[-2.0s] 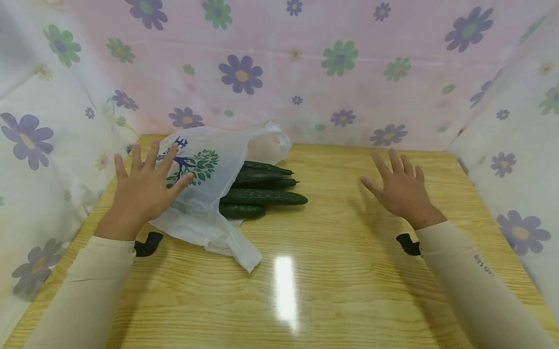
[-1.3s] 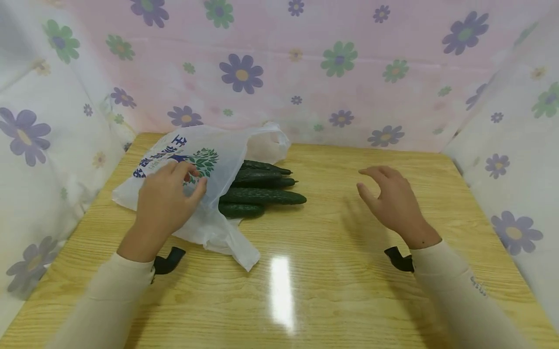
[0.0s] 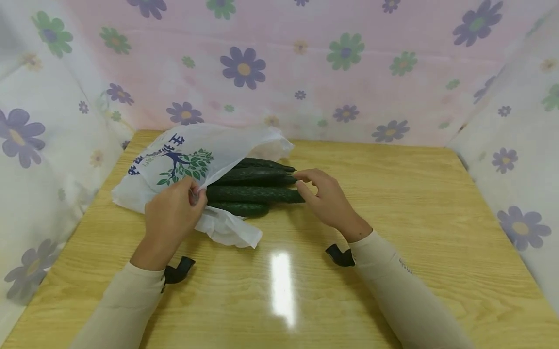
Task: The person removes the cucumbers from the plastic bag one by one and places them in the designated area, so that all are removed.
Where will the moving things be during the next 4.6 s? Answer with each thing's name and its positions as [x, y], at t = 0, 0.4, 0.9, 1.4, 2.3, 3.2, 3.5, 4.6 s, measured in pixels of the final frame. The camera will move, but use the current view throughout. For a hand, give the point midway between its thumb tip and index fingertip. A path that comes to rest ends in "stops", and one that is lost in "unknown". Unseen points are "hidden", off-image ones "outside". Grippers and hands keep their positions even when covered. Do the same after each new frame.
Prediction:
long dark green cucumber: [251, 194] [251, 194] [247, 194] [247, 196] [242, 197] [246, 198] [253, 198] [280, 190]
right hand: [299, 180] [283, 188] [277, 195] [275, 198] [273, 201] [288, 204] [295, 202] [322, 195]

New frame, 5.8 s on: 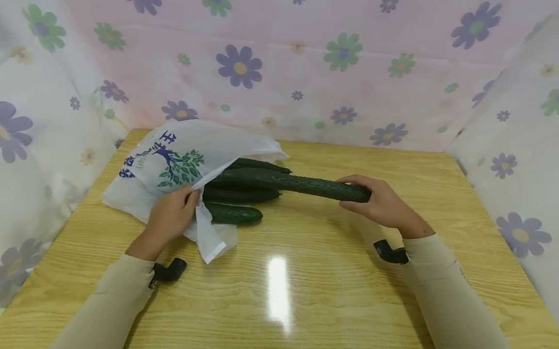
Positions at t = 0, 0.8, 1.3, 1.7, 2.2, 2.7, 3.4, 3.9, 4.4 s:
long dark green cucumber: [301, 184] [318, 167] [331, 160] [339, 158] [346, 163] [349, 168] [355, 167] [359, 163] [357, 159]
right hand: [343, 193] [362, 182] [371, 177] [378, 175] [380, 177] [381, 180] [388, 177] [393, 171] [393, 165]

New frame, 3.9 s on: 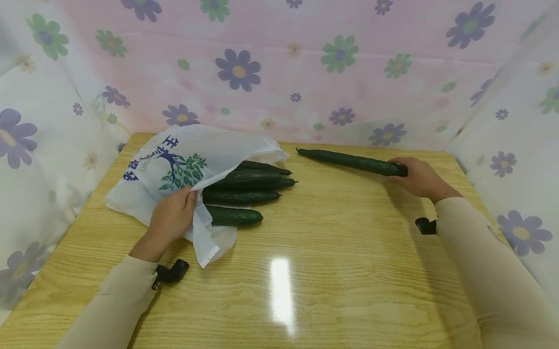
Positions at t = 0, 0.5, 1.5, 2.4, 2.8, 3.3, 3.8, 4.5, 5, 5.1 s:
right hand: [393, 171] [392, 165] [390, 161] [386, 161] [378, 159] [360, 162] [337, 166] [301, 174] [280, 177] [277, 177]

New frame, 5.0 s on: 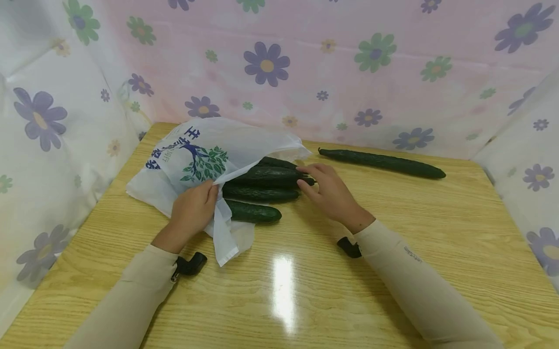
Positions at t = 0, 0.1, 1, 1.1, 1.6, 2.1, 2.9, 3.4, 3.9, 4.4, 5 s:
dark green cucumber: [267, 174] [267, 174] [259, 173] [259, 173] [259, 173] [258, 173] [261, 172] [273, 173] [294, 176] [315, 174] [353, 173]
right hand: [302, 177] [299, 176] [272, 174] [271, 174] [268, 174] [269, 175] [275, 173] [300, 173] [323, 178] [347, 177] [384, 179]

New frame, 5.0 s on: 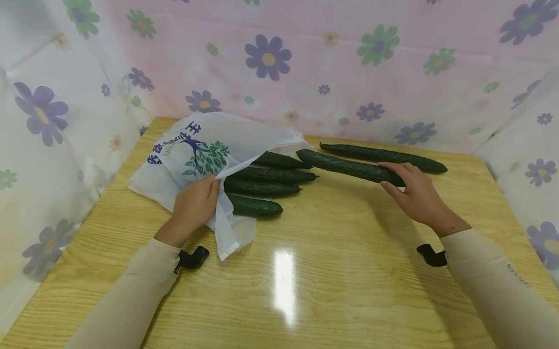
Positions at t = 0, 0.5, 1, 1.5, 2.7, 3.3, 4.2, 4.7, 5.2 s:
dark green cucumber: [355, 169] [370, 172] [374, 169] [375, 166] stops
right hand: [385, 174] [403, 177] [405, 172] [404, 170] [396, 170] [348, 177] [276, 193] [269, 211] [271, 209]

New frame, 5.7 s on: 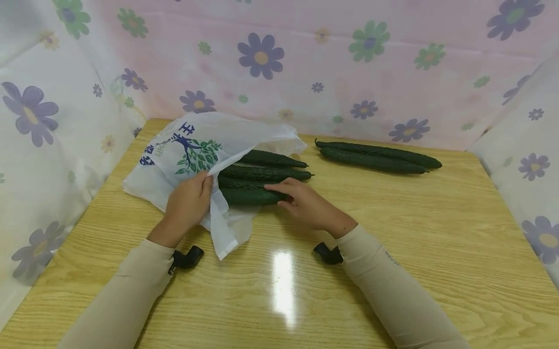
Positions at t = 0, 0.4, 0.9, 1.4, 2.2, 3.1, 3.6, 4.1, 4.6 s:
thick dark green cucumber: [241, 196] [242, 198] [238, 207] [239, 206] [244, 198] [265, 196] [278, 192] [295, 187] [318, 179]
right hand: [276, 197] [274, 200] [260, 209] [264, 207] [280, 206] [312, 209] [330, 209] [347, 202] [371, 196]

